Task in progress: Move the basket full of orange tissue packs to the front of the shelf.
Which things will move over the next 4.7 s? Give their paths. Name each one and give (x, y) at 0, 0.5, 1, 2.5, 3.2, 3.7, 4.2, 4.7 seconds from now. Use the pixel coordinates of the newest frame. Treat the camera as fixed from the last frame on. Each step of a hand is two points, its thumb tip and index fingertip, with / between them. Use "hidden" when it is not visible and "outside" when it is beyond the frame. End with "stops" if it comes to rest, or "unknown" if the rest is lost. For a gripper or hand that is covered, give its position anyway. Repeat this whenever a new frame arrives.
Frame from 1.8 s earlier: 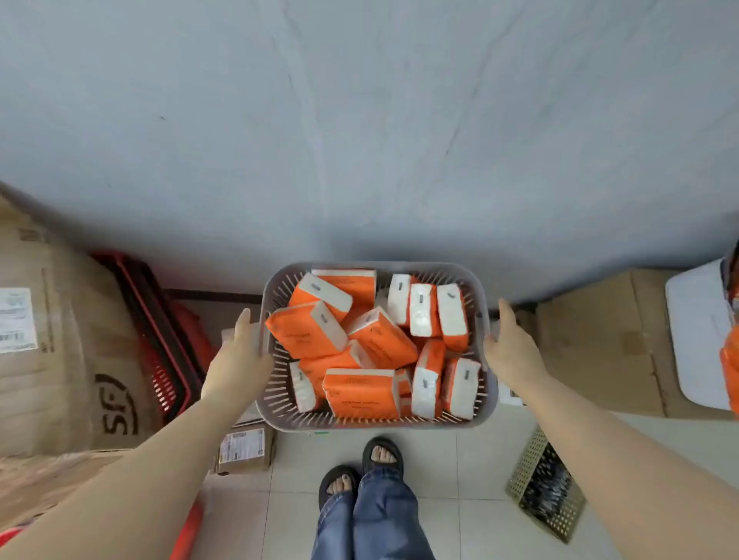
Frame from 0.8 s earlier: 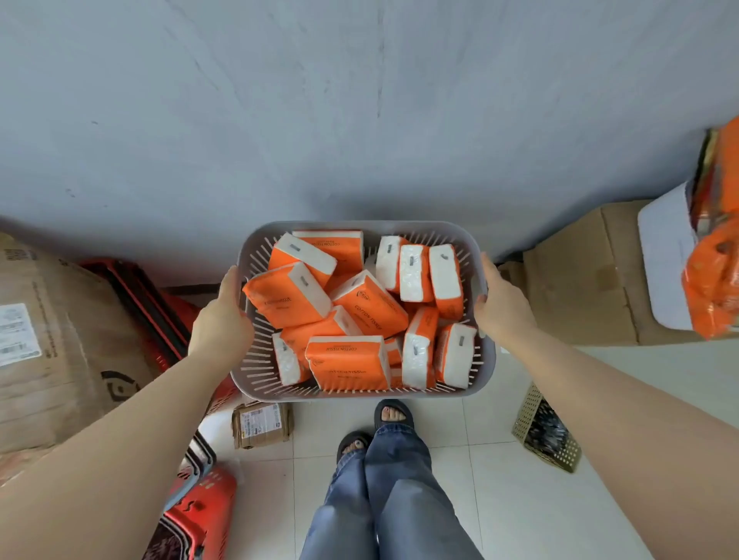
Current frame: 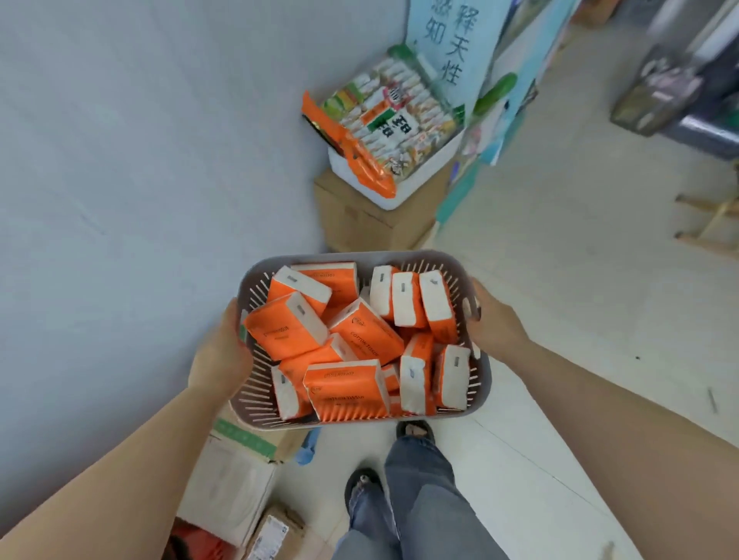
gray plastic basket: (360, 339) (590, 380) outside outside outside outside outside outside
left hand: (248, 335)/(241, 296) (487, 314)/(489, 275) (692, 275)/(703, 243) outside outside outside outside outside
right hand: (466, 308)/(463, 271) outside/(736, 365) outside outside outside outside outside outside

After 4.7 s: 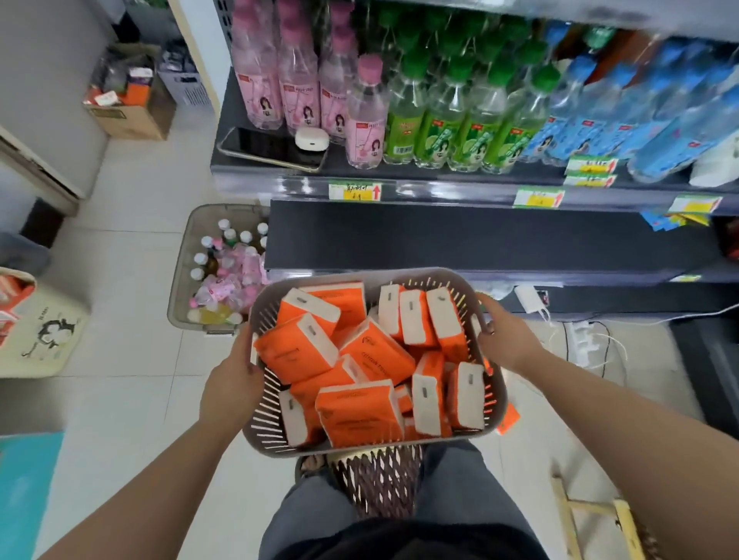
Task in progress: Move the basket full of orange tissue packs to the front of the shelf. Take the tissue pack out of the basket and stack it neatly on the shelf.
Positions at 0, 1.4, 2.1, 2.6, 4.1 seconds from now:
orange tissue pack: (297, 349) (297, 349) (297, 349) (297, 349) (347, 352)
orange tissue pack: (360, 413) (360, 413) (360, 413) (360, 413) (367, 376)
left hand: (260, 356)/(252, 310) (331, 356)/(323, 340) (329, 357)/(319, 337) (326, 361)/(320, 337) (336, 354)/(335, 346)
right hand: (479, 332)/(472, 292) (424, 348)/(425, 333) (424, 349)/(426, 329) (426, 352)/(424, 329) (373, 373)/(374, 371)

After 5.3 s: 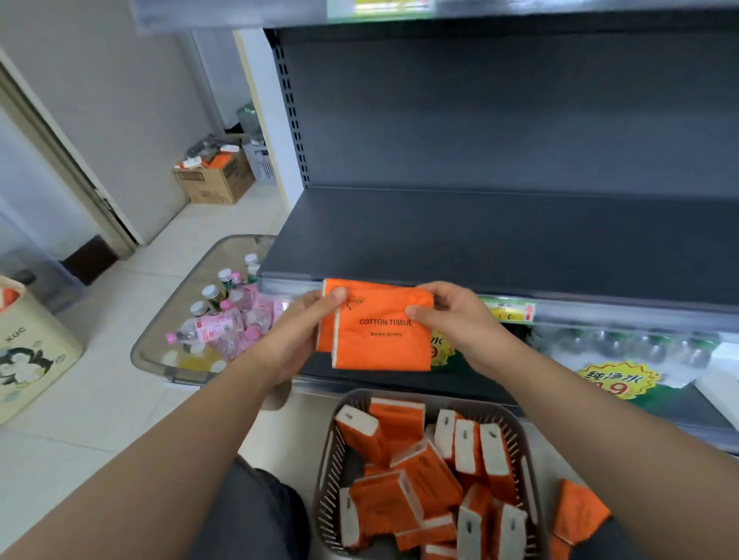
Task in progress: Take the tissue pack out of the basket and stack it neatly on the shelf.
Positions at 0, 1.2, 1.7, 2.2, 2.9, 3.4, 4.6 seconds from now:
orange tissue pack: (358, 309) (332, 180) (339, 172) (341, 164) stops
orange tissue pack: (383, 329) (338, 189) (341, 181) (339, 177) (336, 182) stops
left hand: (355, 290)/(358, 297) (325, 180)/(322, 173) (328, 173)/(325, 160) (326, 168)/(327, 147) (325, 178)/(322, 164) (335, 186)/(317, 168) (385, 330)/(361, 282)
right hand: (404, 307)/(406, 294) (346, 179)/(351, 168) (347, 173)/(352, 158) (344, 171)/(350, 151) (345, 173)/(358, 160) (351, 179)/(368, 150) (405, 323)/(415, 271)

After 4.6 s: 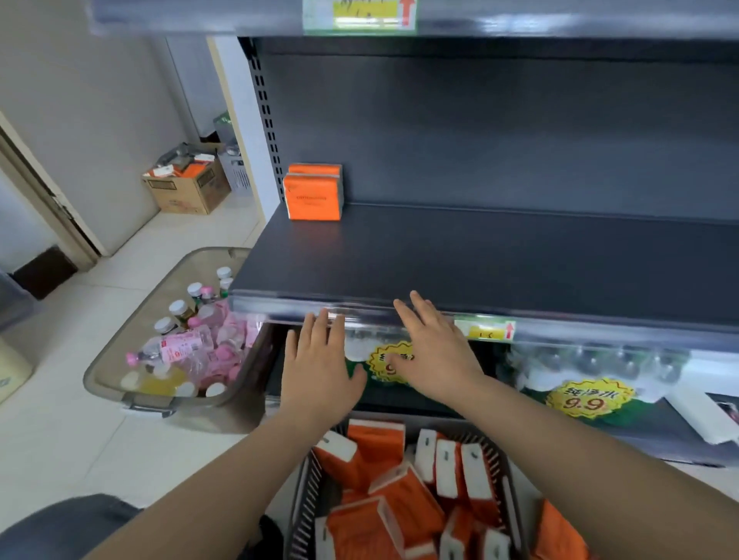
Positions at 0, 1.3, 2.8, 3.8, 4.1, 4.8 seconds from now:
orange tissue pack: (365, 529) (365, 529) (389, 455) (327, 327) (318, 289) (308, 220)
orange tissue pack: (408, 499) (402, 496) (419, 431) (337, 296) (328, 261) (316, 202)
left hand: (364, 356)/(340, 305) (348, 531)/(333, 507) (381, 434)/(376, 415) (318, 294)/(318, 303) (311, 257)/(310, 267) (306, 202)/(302, 200)
right hand: (385, 349)/(396, 293) (406, 492)/(411, 465) (400, 418)/(396, 413) (339, 300)/(366, 283) (332, 269)/(366, 262) (317, 215)/(327, 212)

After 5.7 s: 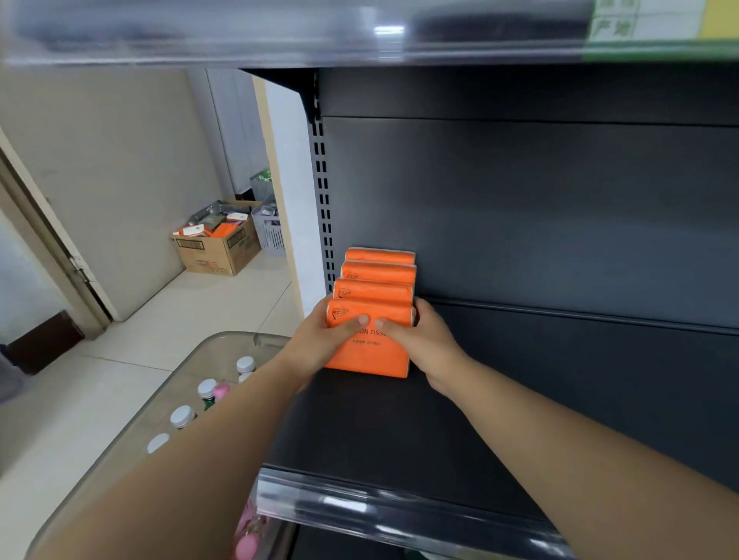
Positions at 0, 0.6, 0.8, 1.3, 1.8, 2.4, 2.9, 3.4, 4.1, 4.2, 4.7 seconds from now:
left hand: (369, 314)/(359, 294) (370, 312)/(356, 297) (368, 309)/(350, 292) (364, 303)/(330, 279) (393, 349)/(373, 288) (475, 514)/(447, 411) outside outside outside outside outside
right hand: (372, 319)/(387, 303) (373, 315)/(392, 297) (372, 316)/(397, 292) (393, 310)/(420, 275) (427, 350)/(453, 291) (503, 513)/(523, 403) outside outside outside outside outside

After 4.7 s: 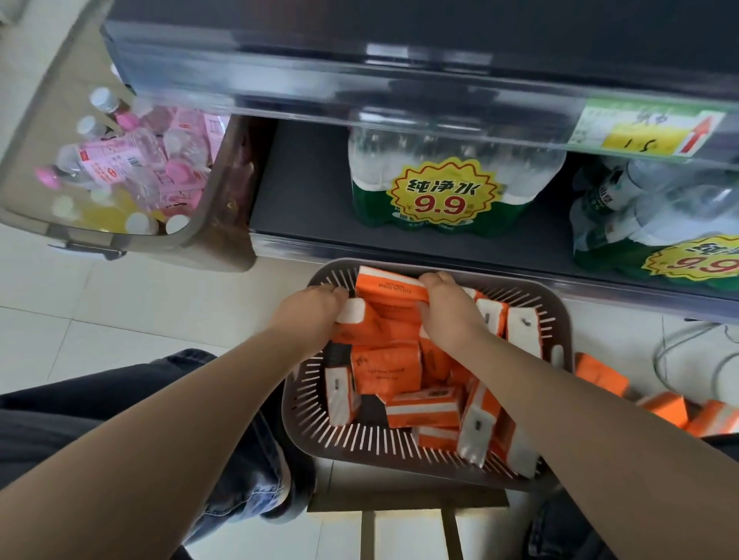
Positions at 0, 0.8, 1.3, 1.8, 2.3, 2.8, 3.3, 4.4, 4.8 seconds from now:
orange tissue pack: (356, 322) (364, 324) (317, 290) (275, 242) outside outside outside outside outside
orange tissue pack: (391, 290) (421, 262) (419, 221) (411, 170) (313, 91) outside outside outside outside
left hand: (341, 316)/(344, 295) (349, 304)/(347, 276) (342, 228)/(323, 189) (366, 162)/(349, 101) outside outside outside outside outside
right hand: (423, 298)/(419, 275) (454, 260)/(449, 230) (450, 180)/(459, 148) (389, 69)/(396, 76) (268, 18)/outside outside outside outside outside

